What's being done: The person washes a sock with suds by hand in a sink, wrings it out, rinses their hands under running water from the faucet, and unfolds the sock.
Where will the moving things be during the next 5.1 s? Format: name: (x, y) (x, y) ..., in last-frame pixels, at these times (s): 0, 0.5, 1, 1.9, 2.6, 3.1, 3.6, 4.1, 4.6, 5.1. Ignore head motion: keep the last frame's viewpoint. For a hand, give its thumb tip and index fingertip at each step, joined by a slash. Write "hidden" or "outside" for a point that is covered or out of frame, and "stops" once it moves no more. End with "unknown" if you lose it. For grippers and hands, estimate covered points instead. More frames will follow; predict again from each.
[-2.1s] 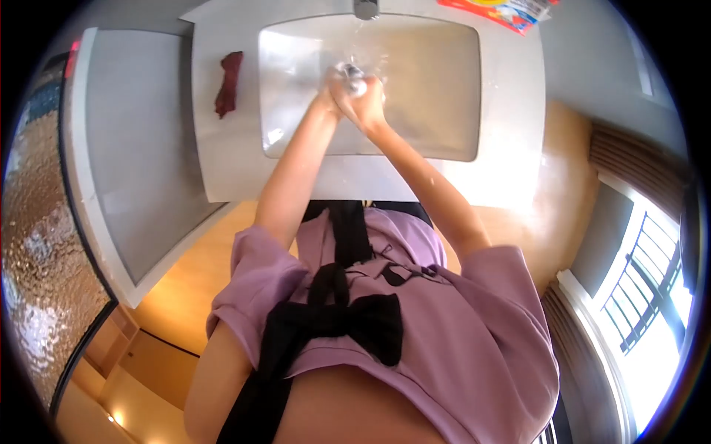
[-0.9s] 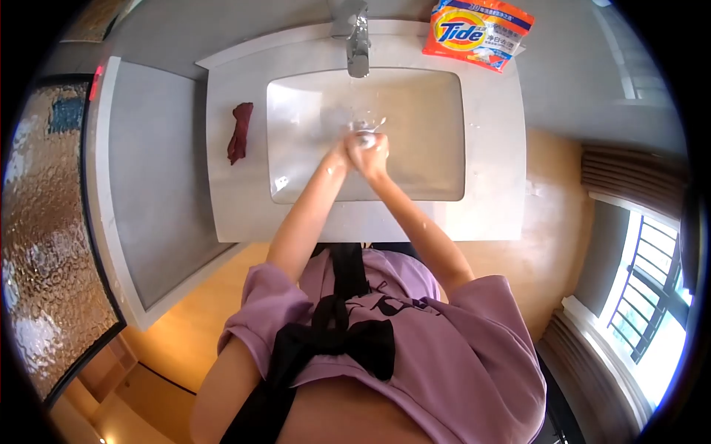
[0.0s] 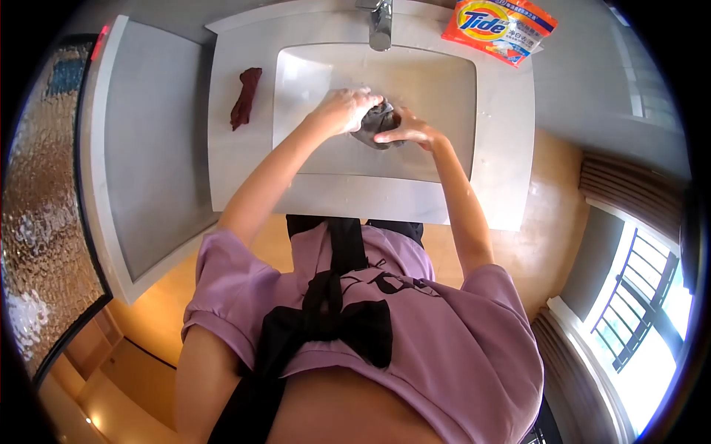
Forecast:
purple and grey sock: (378, 123) (377, 104) (352, 111) (371, 99) (377, 130) (391, 128) (387, 114) (382, 114) (394, 148) (379, 118)
left hand: (358, 123)/(374, 95) (343, 91)/(362, 95) (351, 84)/(366, 88) (387, 113)/(392, 117) (391, 117)/(395, 111) (373, 130)/(377, 110) (350, 100)/(364, 104) (370, 101)/(385, 105) (390, 103)/(401, 107) (377, 93)/(392, 101)
right hand: (376, 135)/(375, 103) (410, 91)/(397, 83) (347, 85)/(362, 93) (362, 107)/(372, 112) (403, 116)/(411, 91) (390, 113)/(387, 118) (425, 88)/(412, 98) (367, 115)/(374, 126) (392, 96)/(396, 108) (380, 96)/(384, 110)

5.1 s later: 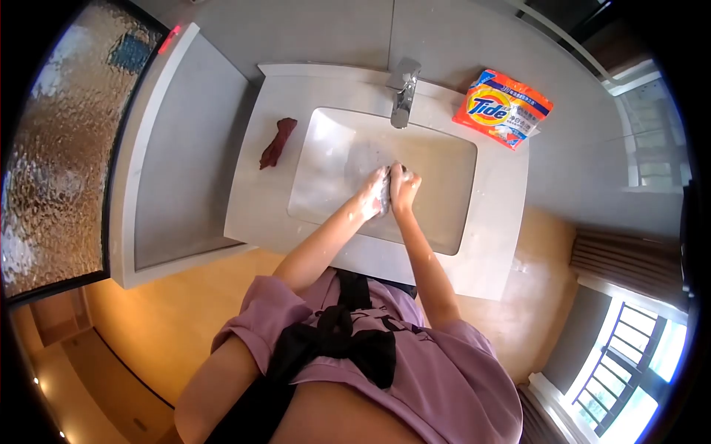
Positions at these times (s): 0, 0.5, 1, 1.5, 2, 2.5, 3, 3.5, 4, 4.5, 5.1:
purple and grey sock: (388, 186) (410, 184) (391, 197) (399, 170) (396, 185) (403, 180) (409, 198) (410, 177) (404, 186) (401, 181) (396, 175)
left hand: (390, 164)/(401, 173) (396, 187)/(393, 179) (378, 200)/(370, 191) (399, 166)/(400, 167) (408, 169)/(411, 174) (401, 174)/(405, 178) (404, 183)/(410, 189) (395, 201)/(395, 159) (394, 183)/(394, 172) (358, 158)/(365, 152) (393, 160)/(396, 166)
right hand: (392, 168)/(393, 180) (416, 180)/(429, 175) (410, 189)/(411, 193) (409, 153)/(401, 168) (398, 170)/(393, 181) (408, 168)/(401, 181) (416, 182)/(409, 183) (406, 170)/(409, 172) (402, 173)/(406, 170) (431, 180)/(440, 176) (393, 180)/(401, 174)

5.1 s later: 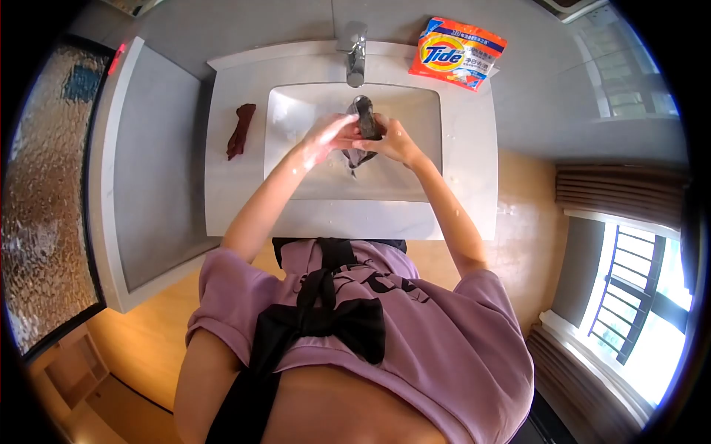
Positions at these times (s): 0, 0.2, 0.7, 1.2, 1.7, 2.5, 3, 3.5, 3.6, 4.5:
purple and grey sock: (362, 131) (361, 131) (368, 137) (360, 135) (366, 128) (345, 159) (357, 146) (371, 158) (372, 154) (385, 134)
left hand: (355, 116)/(360, 123) (349, 124)/(349, 112) (358, 140)/(350, 136) (361, 119)/(365, 117) (381, 134)/(386, 137) (372, 154)/(364, 156) (366, 135)/(360, 138) (382, 133)/(371, 132) (384, 126)/(372, 128) (378, 129)/(378, 126)
right hand: (360, 136)/(367, 130) (368, 140)/(367, 127) (380, 123)/(372, 116) (370, 128)/(371, 108) (396, 95)/(388, 88) (375, 140)/(372, 131) (364, 153)/(368, 160) (375, 146)/(376, 149) (380, 139)/(378, 142) (407, 120)/(411, 137)

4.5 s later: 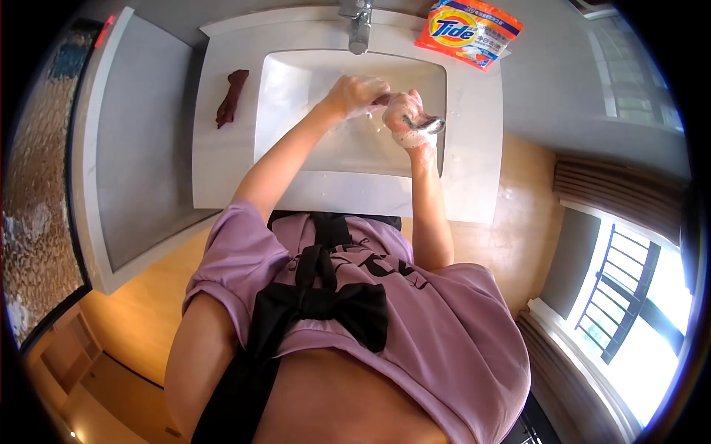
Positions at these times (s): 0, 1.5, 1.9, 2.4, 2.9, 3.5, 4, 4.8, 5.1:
purple and grey sock: (389, 104) (379, 107) (369, 96) (357, 94) (362, 90) (369, 79) (374, 106) (362, 98) (361, 97)
left hand: (381, 98)/(381, 95) (388, 97)/(390, 116) (360, 110)/(353, 107) (352, 91)/(350, 87) (368, 96)/(363, 94) (361, 102)/(362, 97) (378, 96)/(376, 117) (343, 88)/(342, 81) (362, 95)/(362, 92)
right hand: (414, 91)/(417, 110) (395, 101)/(403, 76) (395, 95)/(393, 90) (345, 103)/(351, 105) (355, 61)/(364, 78) (389, 87)/(365, 85) (385, 84)/(384, 70) (358, 114)/(366, 126) (354, 101)/(364, 107)

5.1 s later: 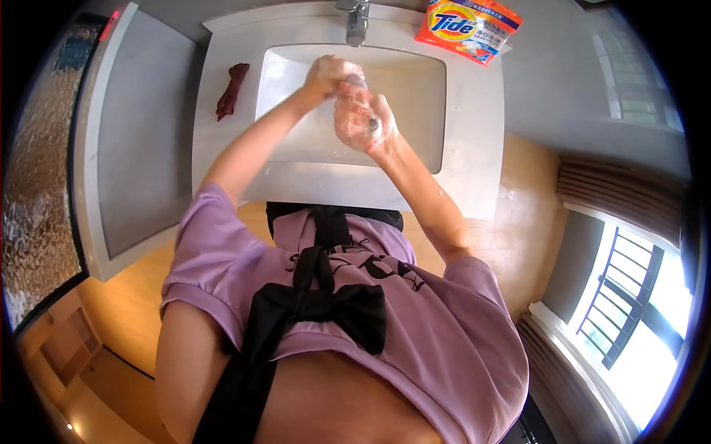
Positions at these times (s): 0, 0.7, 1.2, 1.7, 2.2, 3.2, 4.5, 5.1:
purple and grey sock: (357, 87) (356, 94) (385, 93) (378, 89) (369, 97) (314, 110) (320, 101) (332, 103)
left hand: (359, 86)/(359, 84) (366, 97)/(365, 95) (361, 101)/(359, 86) (365, 90)/(370, 103) (371, 110)/(368, 121) (331, 83)/(337, 86) (326, 89)/(327, 96) (352, 101)/(344, 109)
right hand: (348, 89)/(357, 95) (352, 68)/(358, 86) (395, 89)/(364, 86) (381, 101)/(372, 80) (373, 91)/(374, 84) (336, 76)/(320, 83) (320, 85)/(315, 94) (304, 90)/(307, 94)

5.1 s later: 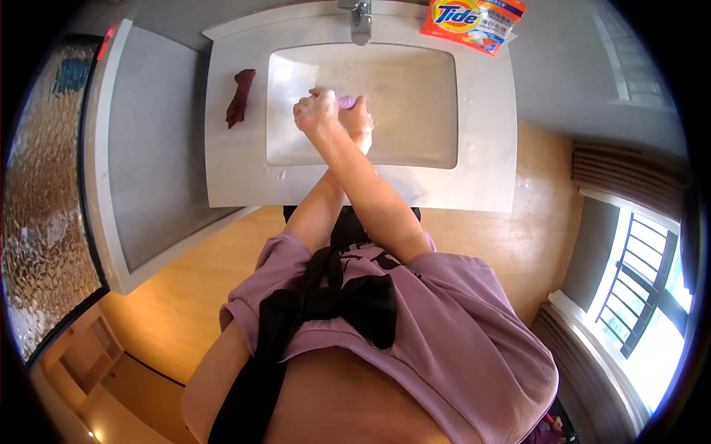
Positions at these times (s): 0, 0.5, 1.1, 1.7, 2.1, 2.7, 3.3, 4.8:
purple and grey sock: (342, 103) (350, 99) (321, 106) (243, 98) stops
chrome faucet lever: (361, 6) (361, 6) (361, 6) outside stops
left hand: (363, 101)/(355, 109) (345, 100)/(333, 92) (295, 109)/(298, 105) (218, 118)/(211, 108) (295, 87)/(298, 81) (384, 56)/(388, 61) (380, 54)/(384, 57) (321, 65)/(325, 69)
right hand: (314, 93)/(317, 96) (366, 82)/(358, 97) (368, 106)/(367, 99) (371, 8)/(368, 6) (388, 0)/outside (380, 53)/(367, 64) (356, 49)/(358, 47) (322, 57)/(316, 66)

